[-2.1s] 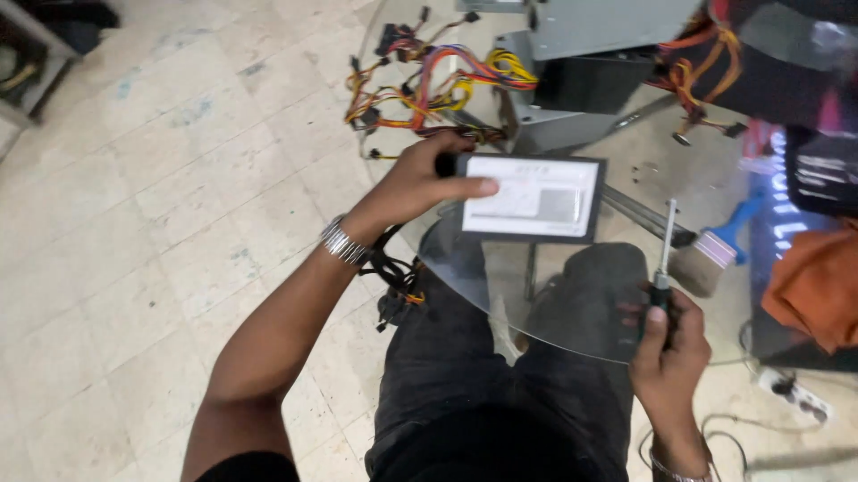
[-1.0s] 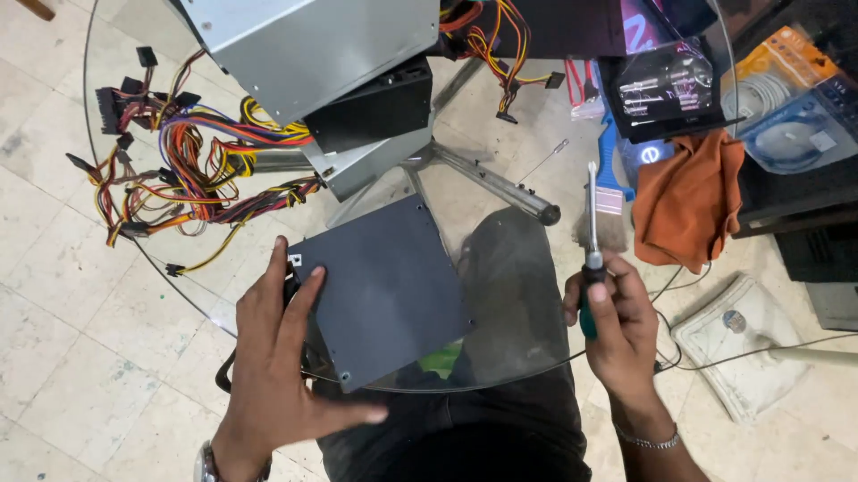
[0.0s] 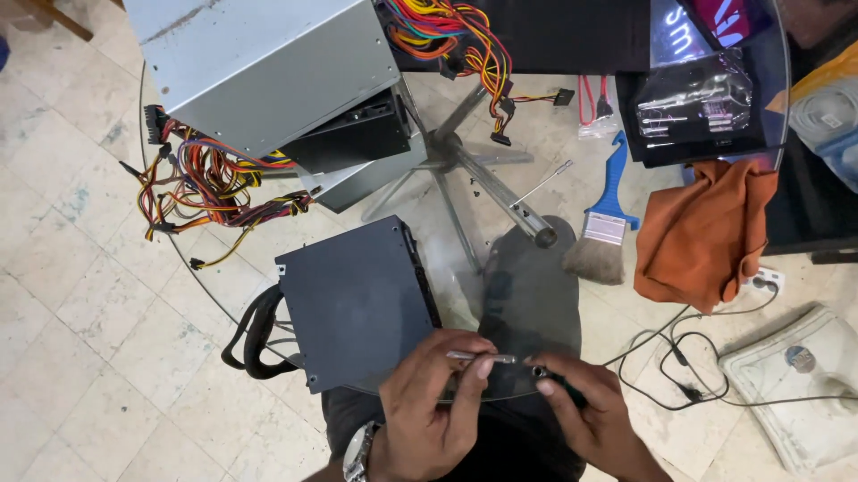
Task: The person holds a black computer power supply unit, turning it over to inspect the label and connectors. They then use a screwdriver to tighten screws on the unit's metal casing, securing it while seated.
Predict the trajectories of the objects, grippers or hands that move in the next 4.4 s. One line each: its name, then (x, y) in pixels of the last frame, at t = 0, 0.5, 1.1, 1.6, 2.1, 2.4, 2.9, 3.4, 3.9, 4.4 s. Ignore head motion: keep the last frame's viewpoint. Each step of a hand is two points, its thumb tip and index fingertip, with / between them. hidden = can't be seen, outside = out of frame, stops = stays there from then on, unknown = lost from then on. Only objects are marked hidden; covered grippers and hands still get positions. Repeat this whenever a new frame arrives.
green and black screwdriver handle: (560, 386) (615, 365) (607, 369) (621, 382) (653, 397) (616, 401) (600, 399) (612, 397) (658, 398) (652, 411)
thicker metal screwdriver shaft: (480, 357) (518, 271) hidden hidden (529, 271) stops
thin metal screwdriver shaft: (542, 183) (542, 183) (542, 183) (559, 259) (586, 375) (566, 391) (558, 394) (560, 394) (593, 333) (563, 332)
left hand: (482, 361)/(483, 356) (514, 305)/(512, 269) (537, 198)/(542, 197) (550, 186)/(552, 190) (570, 391)/(583, 374) (539, 392)/(551, 385) (532, 393)/(520, 403) (564, 409)/(544, 381) (481, 232)/(478, 249) (481, 232)/(475, 252)
right hand: (544, 383)/(534, 363) (590, 364)/(587, 328) (580, 369)/(579, 340) (593, 379)/(589, 352) (630, 388)/(617, 365) (590, 405)/(579, 376) (576, 405)/(568, 374) (578, 426)/(577, 360) (633, 397)/(631, 358) (616, 408)/(638, 383)

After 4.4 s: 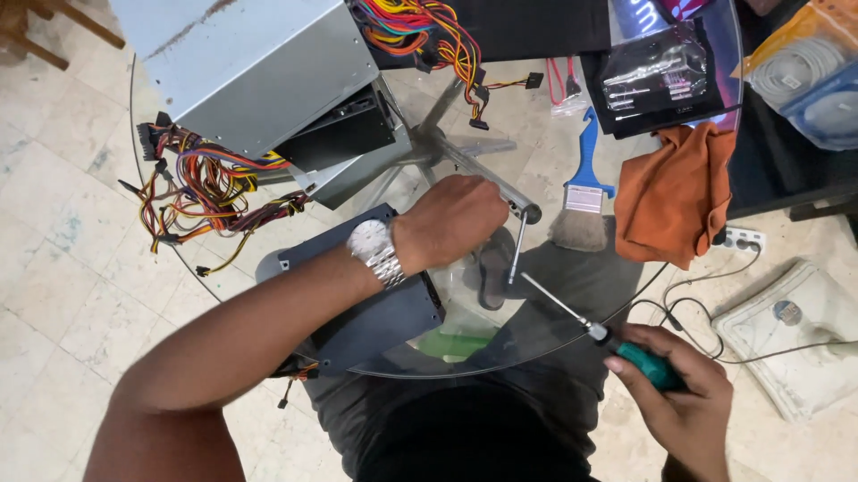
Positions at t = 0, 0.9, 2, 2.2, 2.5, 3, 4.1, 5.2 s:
black power supply unit: (359, 297) (359, 297) (359, 297) (356, 274) (356, 270) (360, 272) stops
green and black screwdriver handle: (641, 359) (625, 367) (641, 326) (623, 323) (596, 318) (578, 335) (433, 355) (417, 339)
thin metal screwdriver shaft: (555, 299) (453, 362) (478, 331) (466, 319) (444, 311) (438, 314) (318, 313) (289, 320)
small silver screw: hidden (367, 359) (456, 334) (454, 322) (440, 317) (443, 317) (369, 311) (347, 317)
left hand: (470, 214)/(466, 233) (369, 369)/(356, 355) (406, 354)/(387, 309) (404, 331)/(406, 304) (394, 318)/(399, 299) (395, 323)/(404, 298) (394, 331)/(410, 303) (387, 328)/(408, 304)
right hand: (609, 360)/(626, 336) (640, 392)/(638, 351) (646, 320)/(624, 314) (611, 312)/(606, 320) (570, 313)/(579, 312) (541, 348)/(555, 311) (451, 410)/(402, 324) (435, 389)/(420, 322)

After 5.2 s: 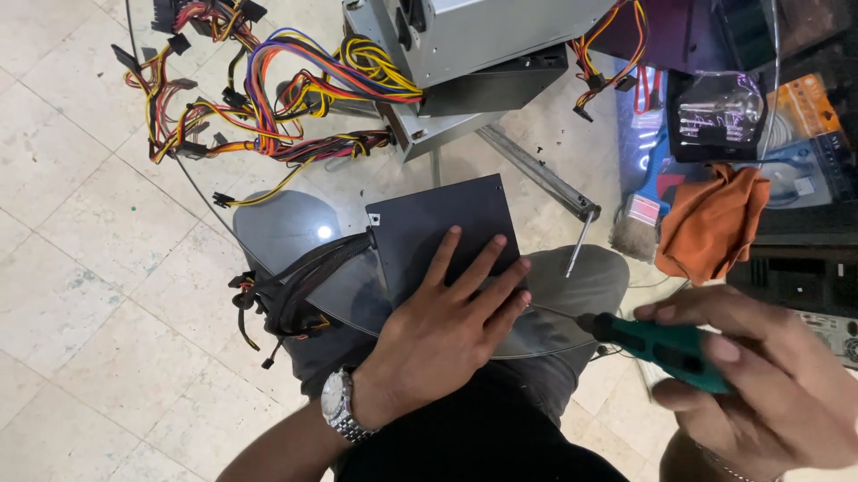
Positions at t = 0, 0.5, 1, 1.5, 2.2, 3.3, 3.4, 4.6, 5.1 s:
black power supply unit: (446, 248) (448, 244) (449, 246) (450, 251) (433, 255) (427, 258) (428, 259) (424, 255) (424, 251)
green and black screwdriver handle: (660, 348) (658, 354) (659, 340) (663, 374) (603, 337) (641, 342) (612, 339) (695, 357) (639, 358)
thin metal screwdriver shaft: (554, 312) (555, 311) (559, 309) (562, 323) (541, 316) (564, 316) (545, 318) (576, 316) (569, 322)
right hand: (667, 400)/(706, 337) (686, 406)/(708, 362) (659, 388)/(704, 331) (619, 402)/(637, 359) (609, 317)/(639, 344) (670, 362)/(669, 337) (610, 359)/(667, 363) (651, 380)/(673, 322) (642, 386)/(662, 345)

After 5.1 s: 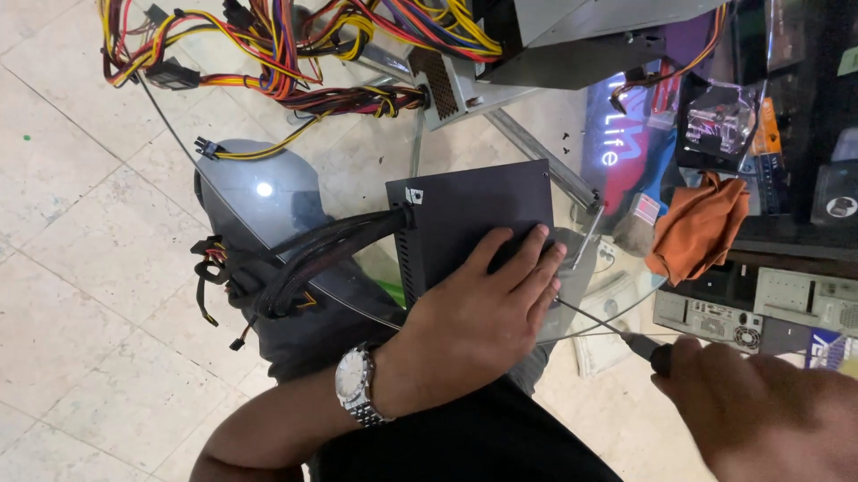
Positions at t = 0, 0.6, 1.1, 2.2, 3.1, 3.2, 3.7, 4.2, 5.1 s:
black power supply unit: (477, 240) (476, 237) (474, 237) (472, 236) (475, 238) (476, 235) (478, 236) (500, 258) (500, 258)
green and black screwdriver handle: (664, 357) (656, 339) (655, 346) (662, 341) (688, 346) (660, 340) (666, 339) (693, 251) (700, 331)
thin metal screwdriver shaft: (591, 317) (589, 311) (589, 314) (590, 310) (590, 313) (590, 313) (604, 315) (652, 188) (623, 259)
left hand: (538, 311)/(561, 278) (538, 310)/(563, 277) (537, 317)/(563, 278) (538, 311)/(561, 278) (535, 310)/(563, 281) (534, 314)/(561, 283) (540, 323)/(563, 285) (570, 278)/(539, 197) (633, 287)/(648, 241)
right hand: (666, 384)/(689, 346) (669, 358)/(685, 315) (654, 361)/(713, 346) (698, 366)/(689, 340) (656, 354)/(684, 321) (703, 347)/(685, 333) (676, 360)/(715, 368) (674, 237)/(688, 224) (674, 320)/(688, 300)

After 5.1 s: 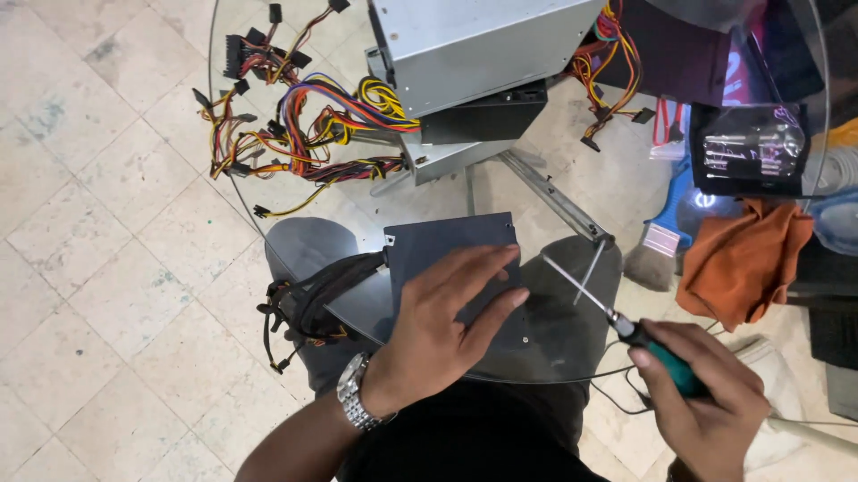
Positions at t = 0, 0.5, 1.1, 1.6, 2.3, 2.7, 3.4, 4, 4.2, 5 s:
black power supply unit: (453, 284) (453, 284) (453, 284) (453, 284) (453, 284) (453, 282) (450, 283) (453, 322) (450, 327) (444, 326)
green and black screwdriver handle: (664, 360) (645, 377) (628, 372) (615, 374) (687, 306) (650, 250) (648, 253) (724, 359) (733, 377) (704, 381)
thin metal screwdriver shaft: (576, 285) (552, 315) (535, 329) (527, 337) (567, 254) (548, 231) (547, 233) (587, 318) (586, 332) (570, 349)
small silver screw: (526, 340) (526, 340) (526, 340) (526, 340) (526, 340) (526, 340) (526, 340) (487, 403) stops
small casing screw: (516, 250) (514, 293) (493, 313) (509, 280) (527, 241) (510, 226) (509, 229) (542, 307) (538, 320) (510, 340)
left hand: (520, 295)/(518, 253) (510, 307)/(516, 291) (490, 324)/(498, 298) (459, 320)/(496, 302) (500, 306)/(489, 233) (497, 298)/(487, 224) (494, 290)/(477, 216) (479, 381)/(513, 273) (517, 353)/(524, 300) (498, 352)/(500, 339)
right hand: (633, 347)/(650, 326) (614, 372)/(630, 346) (608, 382)/(621, 359) (607, 385)/(605, 349) (663, 317)/(668, 284) (648, 278)/(630, 242) (666, 297)/(622, 247) (735, 401)/(697, 332) (729, 402)/(704, 343) (730, 423)/(698, 370)

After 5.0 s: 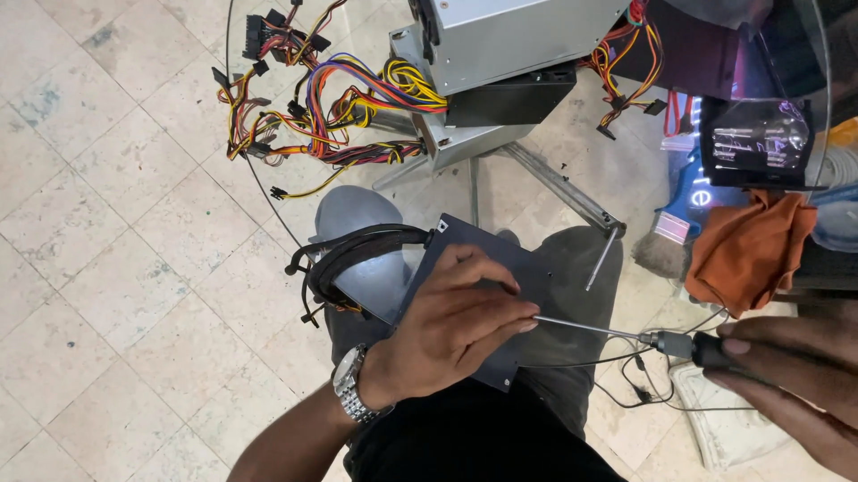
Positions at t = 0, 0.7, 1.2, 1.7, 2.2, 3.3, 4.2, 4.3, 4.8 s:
black power supply unit: (472, 301) (468, 298) (465, 294) (464, 294) (464, 296) (465, 300) (466, 302) (467, 302) (478, 321)
green and black screwdriver handle: (724, 355) (701, 312) (691, 303) (678, 298) (651, 291) (646, 294) (641, 295) (612, 286) (654, 281)
thin metal screwdriver shaft: (590, 328) (603, 287) (589, 280) (583, 279) (575, 276) (568, 282) (568, 283) (568, 280) (579, 288)
small casing screw: (536, 316) (561, 277) (550, 275) (546, 271) (544, 271) hidden hidden hidden hidden
left hand: (532, 323)/(534, 309) (532, 333)/(534, 272) (530, 331)/(533, 270) (529, 330)/(536, 270) (527, 333)/(539, 273) (531, 333)/(543, 270) (536, 336)/(547, 269) (538, 336)/(548, 268) (651, 356)/(618, 265)
right hand: (749, 395)/(719, 344) (720, 353)/(691, 288) (733, 326)/(693, 261) (684, 327)/(672, 279) (654, 320)/(655, 284) (660, 295)/(657, 273) (654, 314)/(635, 290) (614, 304)/(667, 290) (655, 310)/(627, 247)

